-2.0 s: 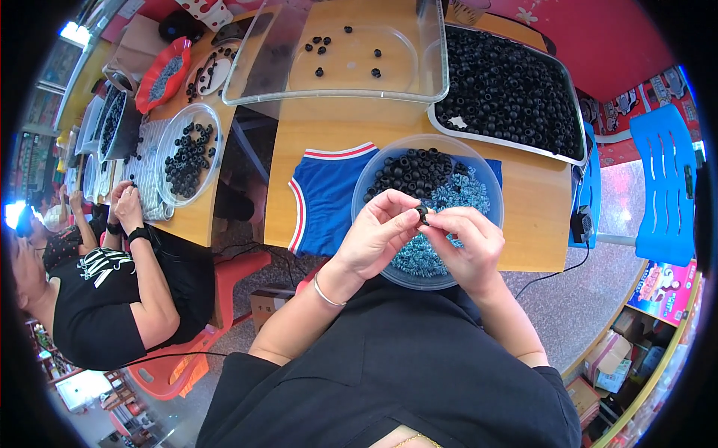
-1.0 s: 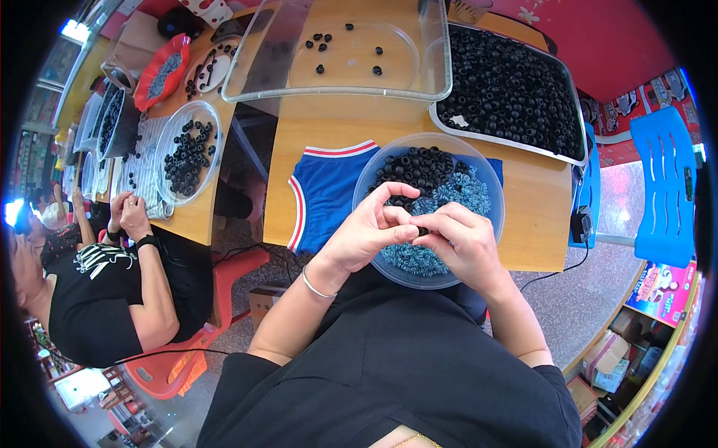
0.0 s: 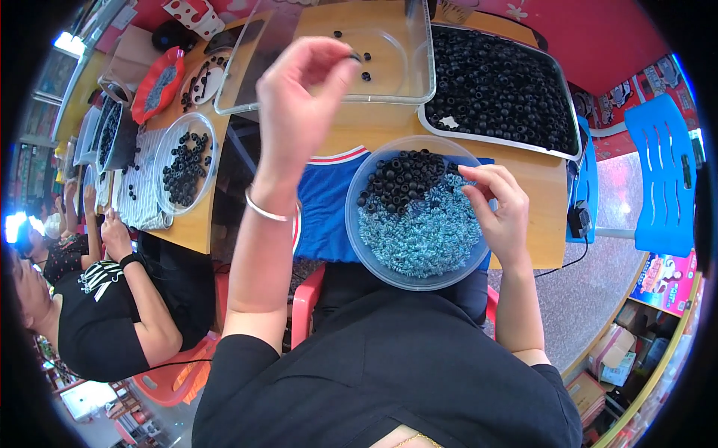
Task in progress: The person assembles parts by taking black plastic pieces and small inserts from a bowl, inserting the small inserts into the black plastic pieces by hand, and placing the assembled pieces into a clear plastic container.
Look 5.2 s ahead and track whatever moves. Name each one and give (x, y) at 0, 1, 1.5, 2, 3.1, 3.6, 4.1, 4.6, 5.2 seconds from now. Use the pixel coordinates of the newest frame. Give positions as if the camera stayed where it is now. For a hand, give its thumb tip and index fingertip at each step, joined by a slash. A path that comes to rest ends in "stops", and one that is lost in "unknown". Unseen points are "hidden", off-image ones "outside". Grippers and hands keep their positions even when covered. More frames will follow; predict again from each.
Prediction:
black plastic piece: (355, 56) (330, 51) stops
black plastic piece: hidden hidden (410, 177) (402, 201) (396, 198) (405, 203) (414, 207) (411, 204) (416, 215)
left hand: (362, 69)/(357, 57) (420, 187)/(423, 178) (417, 183)/(414, 173) (400, 198)/(406, 188) (391, 186)/(402, 187) (399, 193)/(406, 191) (405, 196)/(412, 193) (407, 202)/(413, 190) (408, 212)/(415, 200)
right hand: (466, 188)/(467, 166) (439, 205)/(440, 194) (442, 207)/(440, 196) (440, 196)/(441, 198) (435, 205)/(434, 197) (431, 200)/(428, 190) (427, 210)/(424, 192) (451, 198)/(441, 191) (435, 219)/(438, 207)

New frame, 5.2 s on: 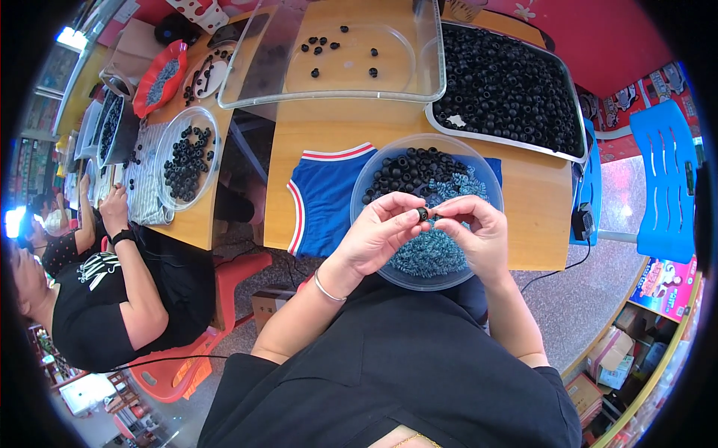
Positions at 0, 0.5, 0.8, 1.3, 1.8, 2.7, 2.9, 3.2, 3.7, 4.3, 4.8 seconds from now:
black plastic piece: (422, 214) (424, 217) (422, 224) (423, 233) (434, 218) (350, 27) stops
black plastic piece: hidden hidden hidden hidden hidden hidden (434, 194) (406, 189) (411, 200) stops
left hand: (413, 211)/(421, 200) (415, 212)/(420, 202) (418, 215)/(422, 207) (422, 225)/(420, 193) (435, 204)/(431, 173) (413, 187)/(419, 178) (431, 196)/(433, 177) (409, 189)/(411, 178) (405, 196)/(415, 184) stops
right hand: (442, 219)/(445, 207) (430, 226)/(439, 215) (422, 237)/(428, 216) (418, 239)/(422, 223) (430, 226)/(435, 191) (439, 197)/(436, 186) (441, 201)/(439, 185) (437, 205)/(437, 190) (436, 197)/(436, 190) stops

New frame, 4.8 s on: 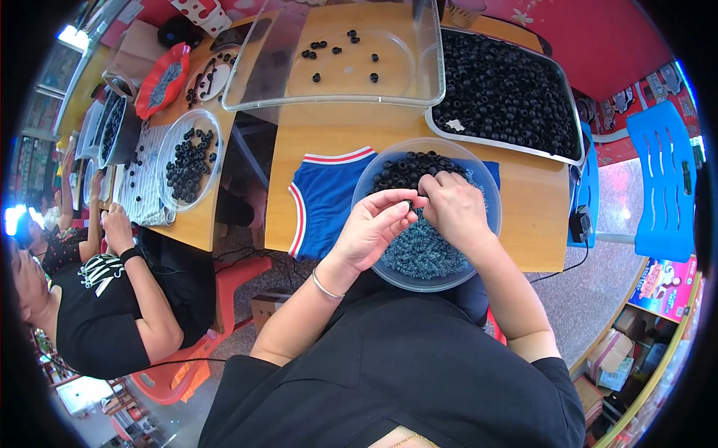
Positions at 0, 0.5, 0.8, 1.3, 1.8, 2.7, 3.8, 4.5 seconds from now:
black plastic piece: (409, 204) (410, 204) (414, 209) (420, 211) (419, 213) (421, 226) hidden hidden
left hand: (406, 203)/(416, 188) (403, 200)/(419, 186) (406, 205)/(420, 189) (410, 206)/(423, 193) (411, 204)/(424, 196) (419, 217)/(422, 190) (495, 225)/(532, 186) outside
right hand: (434, 199)/(434, 189) (440, 208)/(437, 201) (433, 213)/(433, 202) (426, 219)/(435, 209) (424, 221)/(434, 212) (417, 238)/(420, 216) (518, 190)/(514, 196) (532, 182)/(526, 184)

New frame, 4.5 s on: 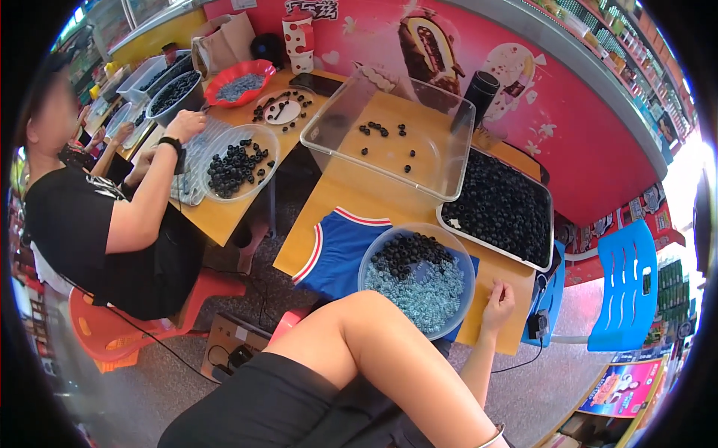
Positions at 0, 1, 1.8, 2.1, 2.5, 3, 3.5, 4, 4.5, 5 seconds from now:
right hand: (502, 278)/(497, 279) (501, 277)/(497, 279) (502, 276)/(498, 279) (501, 275)/(497, 278) (500, 280)/(498, 282) (492, 282)/(492, 286) (501, 277)/(499, 278) (443, 260)/(443, 256) (430, 265)/(430, 261) (435, 275)/(430, 271)

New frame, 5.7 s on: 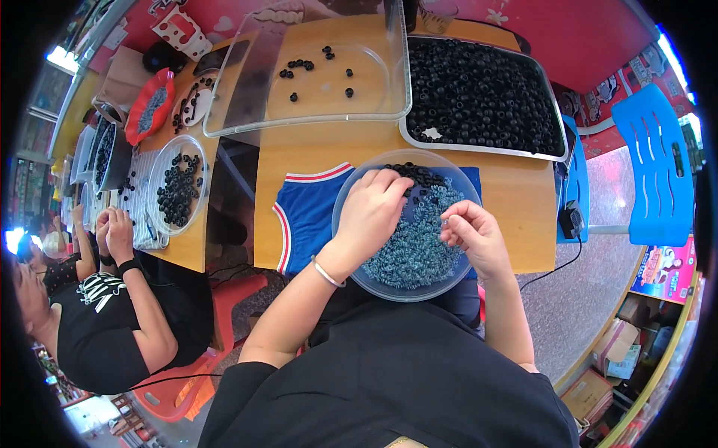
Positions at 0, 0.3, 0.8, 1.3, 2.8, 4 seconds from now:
black plastic piece: hidden hidden hidden hidden (390, 220) (404, 230)
left hand: (406, 198)/(411, 180) (393, 188)/(398, 174) (397, 203)/(398, 190) (404, 200)/(399, 199) (381, 218)/(395, 202) (392, 219)/(405, 213)
right hand: (452, 216)/(446, 214) (459, 215)/(453, 212) (451, 216)/(448, 209) (452, 216)/(450, 207) (425, 192)/(422, 184) (406, 240)/(409, 220)

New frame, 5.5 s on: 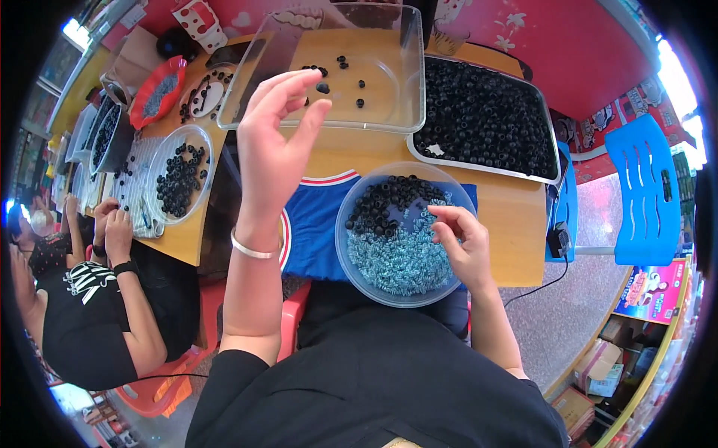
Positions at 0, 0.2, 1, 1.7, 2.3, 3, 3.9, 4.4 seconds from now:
black plastic piece: (323, 87) (305, 52) stops
black plastic piece: hidden hidden hidden (402, 215) (400, 237) (382, 227) (379, 231) (385, 231)
small translucent blue insert: hidden hidden hidden (427, 223) (404, 237) (382, 227) stops
left hand: (333, 109)/(328, 95) outside (339, 416)/(337, 407) (405, 222)/(407, 212) (396, 236)/(399, 228) (377, 224)/(382, 216) (372, 229)/(379, 217) (376, 227)/(388, 213)
right hand: (440, 221)/(434, 205) (434, 218)/(431, 205) (431, 211)/(431, 206) (435, 226)/(438, 216) (410, 243)/(417, 237) (420, 204)/(418, 199) (405, 211)/(405, 206) (420, 228)/(412, 217)

